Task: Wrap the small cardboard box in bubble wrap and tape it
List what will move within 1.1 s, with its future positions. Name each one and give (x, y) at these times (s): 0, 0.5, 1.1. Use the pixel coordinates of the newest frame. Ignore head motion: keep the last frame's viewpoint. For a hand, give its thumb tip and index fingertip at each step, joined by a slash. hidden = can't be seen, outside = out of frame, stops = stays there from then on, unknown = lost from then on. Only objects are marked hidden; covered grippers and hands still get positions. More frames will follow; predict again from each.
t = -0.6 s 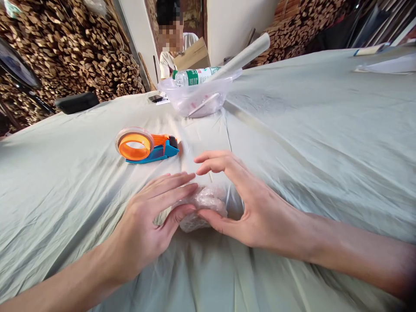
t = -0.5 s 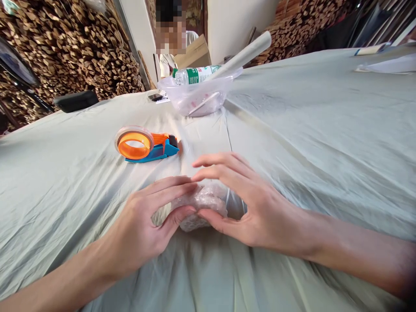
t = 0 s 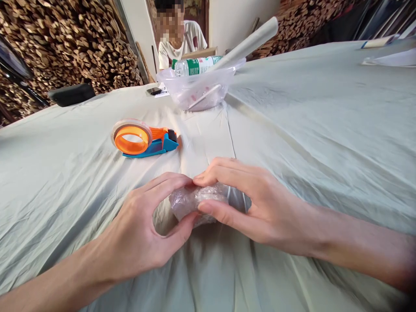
left hand: (193, 208)/(198, 186) (199, 219)/(190, 164) (203, 216)/(200, 182)
right hand: (200, 201)/(197, 193) (200, 201)/(204, 199) (229, 148)/(216, 159)

